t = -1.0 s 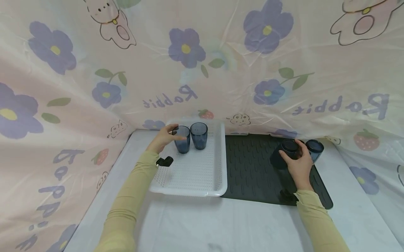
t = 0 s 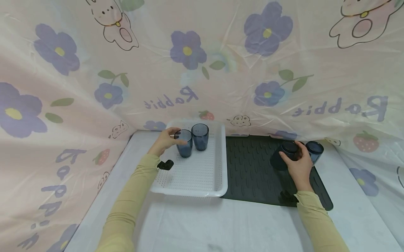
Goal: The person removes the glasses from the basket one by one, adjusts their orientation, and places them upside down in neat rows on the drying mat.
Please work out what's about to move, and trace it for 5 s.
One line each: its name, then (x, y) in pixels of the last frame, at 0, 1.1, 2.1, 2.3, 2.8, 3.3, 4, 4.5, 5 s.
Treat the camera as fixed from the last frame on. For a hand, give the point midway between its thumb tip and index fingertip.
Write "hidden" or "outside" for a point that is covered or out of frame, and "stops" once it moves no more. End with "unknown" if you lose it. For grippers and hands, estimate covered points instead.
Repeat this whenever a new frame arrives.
blue translucent drinking glass: (184, 143) (187, 149) (185, 152) (186, 152) (188, 150) (190, 145) (201, 140) (210, 140) (217, 137)
left hand: (185, 136) (188, 143) (184, 145) (184, 145) (184, 143) (183, 139) (190, 134) (200, 134) (206, 132)
right hand: (292, 147) (293, 147) (292, 147) (292, 147) (293, 147) (293, 147) (293, 147) (295, 145) (299, 139)

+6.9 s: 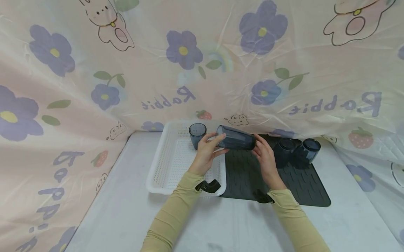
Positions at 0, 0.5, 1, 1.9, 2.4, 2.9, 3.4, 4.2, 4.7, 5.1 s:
blue translucent drinking glass: (236, 139) (236, 139) (237, 139) (240, 139) (244, 140) (248, 140) (251, 142) (255, 146) (258, 148) (260, 149)
left hand: (223, 134) (222, 135) (223, 135) (222, 137) (217, 137) (208, 135) (198, 135) (189, 133) (186, 130) (186, 129)
right hand: (259, 137) (249, 140) (251, 139) (255, 137) (260, 136) (264, 135) (268, 136) (270, 139) (269, 141) (269, 142)

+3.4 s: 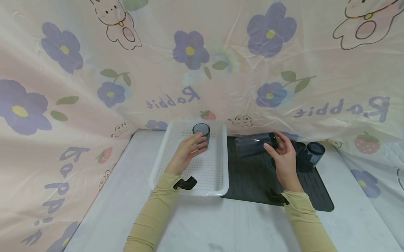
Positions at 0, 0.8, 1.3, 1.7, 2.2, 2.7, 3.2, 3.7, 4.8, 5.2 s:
blue translucent drinking glass: (256, 144) (259, 148) (262, 150) (264, 151) (265, 152) (265, 153) stops
left hand: (203, 135) (193, 133) (190, 130) (190, 129) (190, 128) (191, 127) (193, 125) (195, 124) (198, 123) (200, 124)
right hand: (273, 138) (275, 141) (273, 143) (273, 144) (272, 146) (270, 147) stops

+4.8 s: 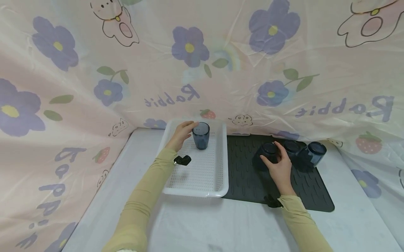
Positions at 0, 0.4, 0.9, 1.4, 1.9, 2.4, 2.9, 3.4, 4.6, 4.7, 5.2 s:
blue translucent drinking glass: (201, 136) (201, 136) (202, 136) (202, 138) (200, 144) (198, 149) (195, 149) (193, 153) (196, 149) (198, 147) (202, 138)
left hand: (197, 122) (200, 123) (203, 127) (204, 130) (202, 138) (199, 143) (195, 143) (193, 145) (193, 143) (193, 141) (193, 132)

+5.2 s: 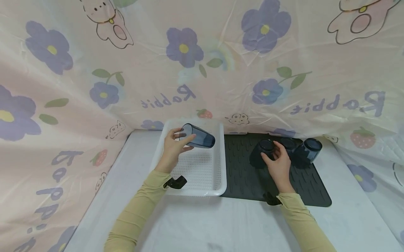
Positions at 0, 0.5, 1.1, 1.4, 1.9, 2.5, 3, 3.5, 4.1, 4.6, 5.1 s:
blue translucent drinking glass: (199, 137) (206, 135) (214, 134) (216, 134) (219, 134) (223, 132) (227, 133) (230, 136) (233, 138) stops
left hand: (189, 132) (195, 130) (203, 129) (205, 129) (208, 129) (212, 127) (215, 128) (219, 131) (221, 132) stops
right hand: (271, 148) (271, 148) (271, 148) (272, 147) (275, 143) (274, 139) (264, 140) (259, 140) (254, 140) stops

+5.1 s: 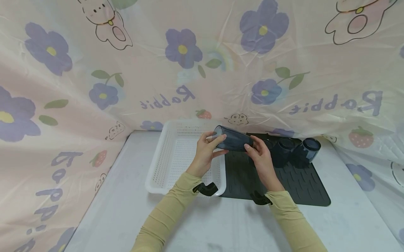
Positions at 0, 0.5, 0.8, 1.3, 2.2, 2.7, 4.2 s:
left hand: (221, 134) (222, 135) (222, 135) (221, 135) (222, 138) (224, 142) (221, 141)

